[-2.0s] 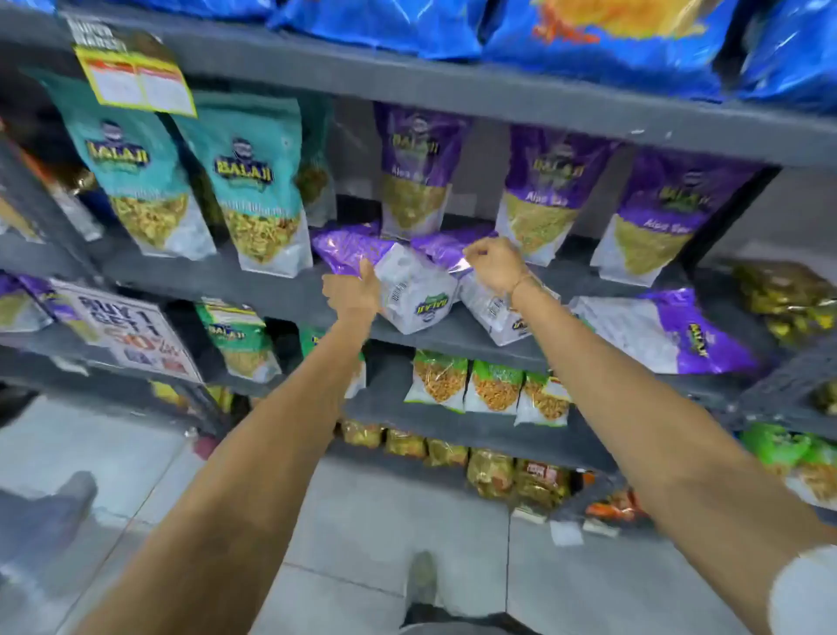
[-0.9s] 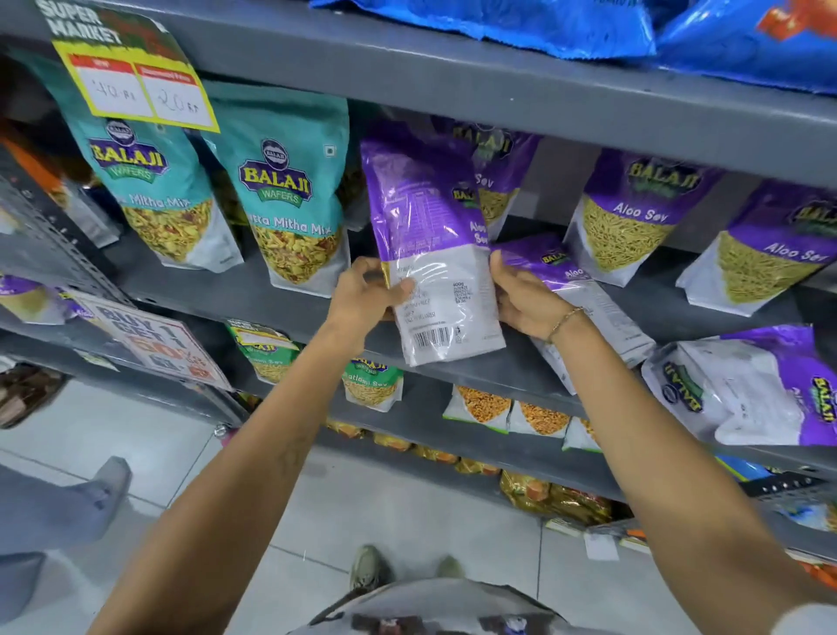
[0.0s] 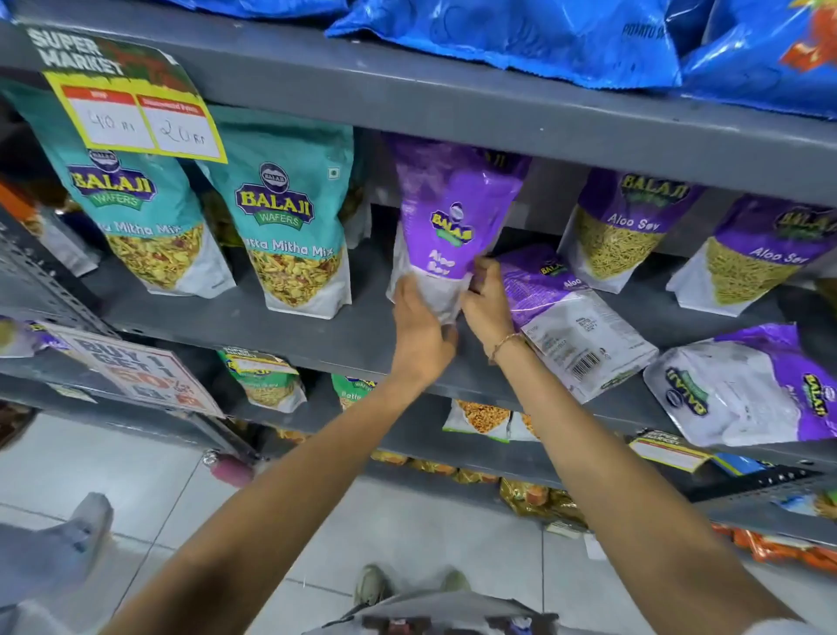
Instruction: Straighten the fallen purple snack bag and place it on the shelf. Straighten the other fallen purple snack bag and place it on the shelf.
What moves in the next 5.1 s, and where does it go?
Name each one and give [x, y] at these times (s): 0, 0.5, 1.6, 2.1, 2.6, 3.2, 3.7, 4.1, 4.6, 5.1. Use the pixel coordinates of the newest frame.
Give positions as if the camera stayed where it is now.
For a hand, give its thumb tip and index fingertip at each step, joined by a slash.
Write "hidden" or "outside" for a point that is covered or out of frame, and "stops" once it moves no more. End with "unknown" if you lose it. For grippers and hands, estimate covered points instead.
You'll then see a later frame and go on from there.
purple Balaji Aloo Sev snack bag: [445, 223] [424, 227] [428, 239] [409, 244] stops
purple Balaji Aloo Sev snack bag: [565, 321] [565, 321] [565, 321] [565, 321] [561, 316] [575, 249] [589, 253] [568, 260] [565, 247] [584, 266]
left hand: [455, 331]/[420, 279] [430, 281]/[383, 246] [414, 306]/[382, 255] [518, 346]/[490, 332] [586, 337]/[562, 332] [549, 310]/[517, 268] [580, 350]/[550, 305] [577, 318]/[517, 281] [531, 291]/[508, 263] [542, 322]/[516, 286]
right hand: [463, 298]/[466, 267] [454, 275]/[482, 247] [432, 303]/[451, 282] [606, 299]/[599, 315] [602, 308]/[610, 329] [582, 312]/[603, 287] [600, 320]/[604, 289] [614, 334]/[596, 313] [566, 307]/[576, 274] [572, 333]/[587, 302]

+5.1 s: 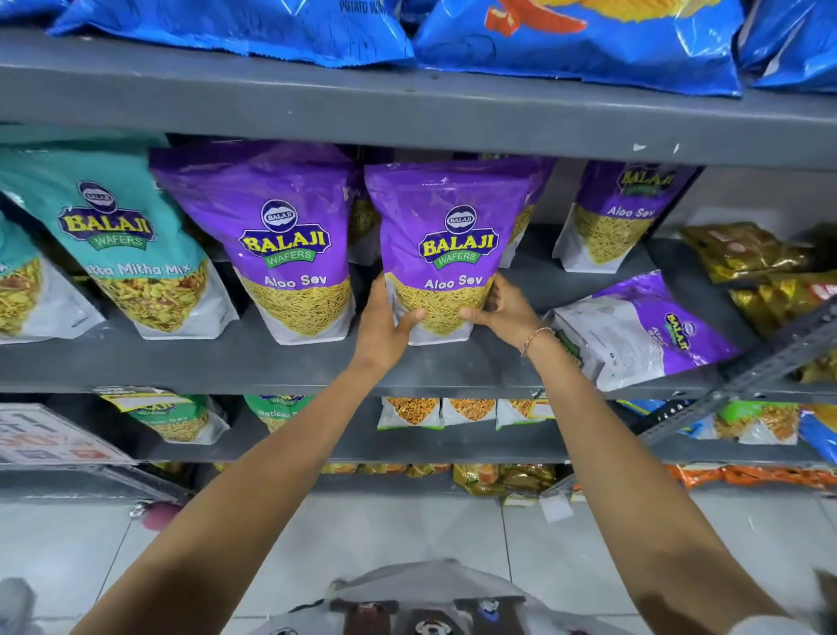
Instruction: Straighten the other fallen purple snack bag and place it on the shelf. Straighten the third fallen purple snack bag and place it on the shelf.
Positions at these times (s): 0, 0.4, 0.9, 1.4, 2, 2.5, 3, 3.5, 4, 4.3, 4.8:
purple Balaji Aloo Sev snack bag: [638, 334] [638, 334] [619, 334] [646, 301] [607, 242] [593, 240] [574, 262] [572, 236] [579, 255] [576, 255] [636, 259]
left hand: [423, 307]/[396, 275] [441, 328]/[431, 320] [592, 292]/[564, 312] [627, 326]/[597, 324] [591, 318]/[559, 285] [589, 330]/[566, 312] [613, 316]/[554, 283] [583, 311]/[548, 270] [574, 327]/[536, 285] [585, 344]/[531, 295] [622, 342]/[582, 307]
right hand: [455, 312]/[467, 281] [536, 293]/[539, 275] [635, 352]/[620, 376] [656, 331]/[649, 353] [629, 295]/[633, 285] [613, 294]/[612, 288] [629, 300]/[622, 297] [588, 309]/[592, 267] [604, 323]/[608, 285] [598, 344]/[603, 302] [650, 339]/[650, 312]

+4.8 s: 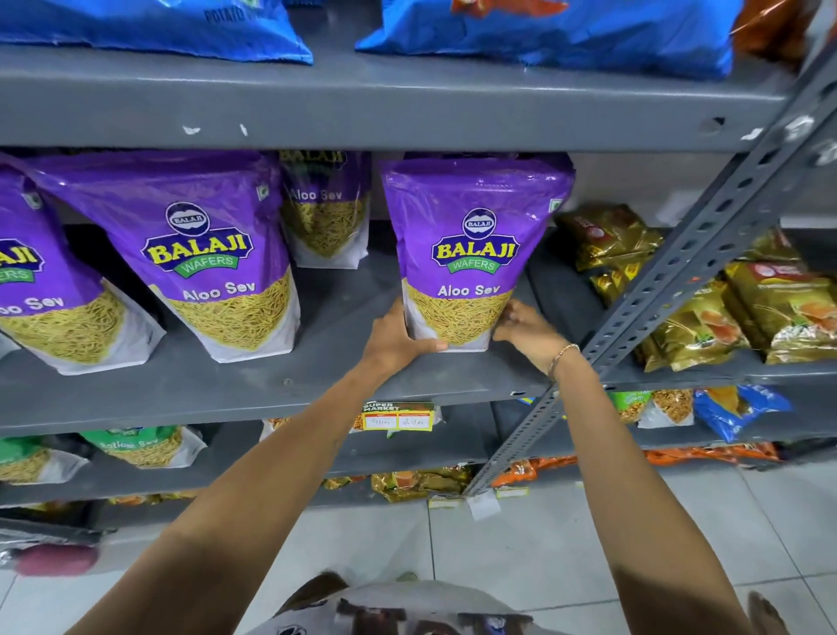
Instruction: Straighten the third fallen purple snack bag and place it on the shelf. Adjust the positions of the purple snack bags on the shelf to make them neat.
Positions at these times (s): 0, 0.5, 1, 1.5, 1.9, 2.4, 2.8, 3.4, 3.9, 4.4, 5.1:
purple Balaji Aloo Sev snack bag: [46, 278] [46, 278] [46, 278] [46, 278] [46, 278] [46, 278] [46, 278] [46, 278] [76, 245] [79, 245] [67, 250]
purple Balaji Aloo Sev snack bag: [196, 251] [196, 251] [196, 251] [196, 251] [225, 251] [298, 251] [302, 248] [317, 247] [317, 247] [317, 247] [334, 248]
purple Balaji Aloo Sev snack bag: [468, 251] [473, 250] [480, 248] [491, 251] stops
left hand: [449, 342]/[419, 307] [454, 342]/[426, 298] [445, 350]/[417, 303] [224, 353]/[166, 320] [250, 345]/[219, 301] [305, 341]/[276, 297] [298, 350]/[267, 304] [49, 357]/[9, 346] [108, 347]/[71, 306] [100, 347]/[83, 301] [102, 349]/[92, 291]
right hand: [481, 337]/[479, 308] [571, 175]/[575, 172] [572, 207]/[596, 196] [280, 334]/[324, 285] [270, 344]/[297, 307] [327, 339]/[352, 304] [329, 355]/[380, 308] [136, 337]/[163, 312] [114, 345]/[157, 310] [203, 326]/[218, 333] [314, 331]/[337, 294]

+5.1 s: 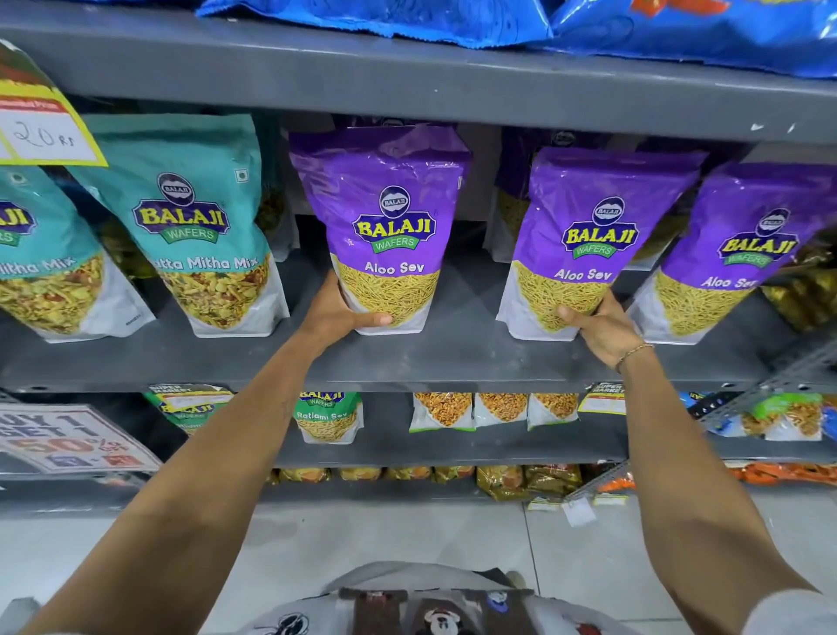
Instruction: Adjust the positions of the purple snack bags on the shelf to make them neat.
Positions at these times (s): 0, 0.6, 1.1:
left hand: [395, 318]/[367, 268] [394, 318]/[368, 269] [486, 344]/[461, 316]
right hand: [556, 315]/[566, 284] [554, 310]/[564, 280] [683, 305]/[688, 318]

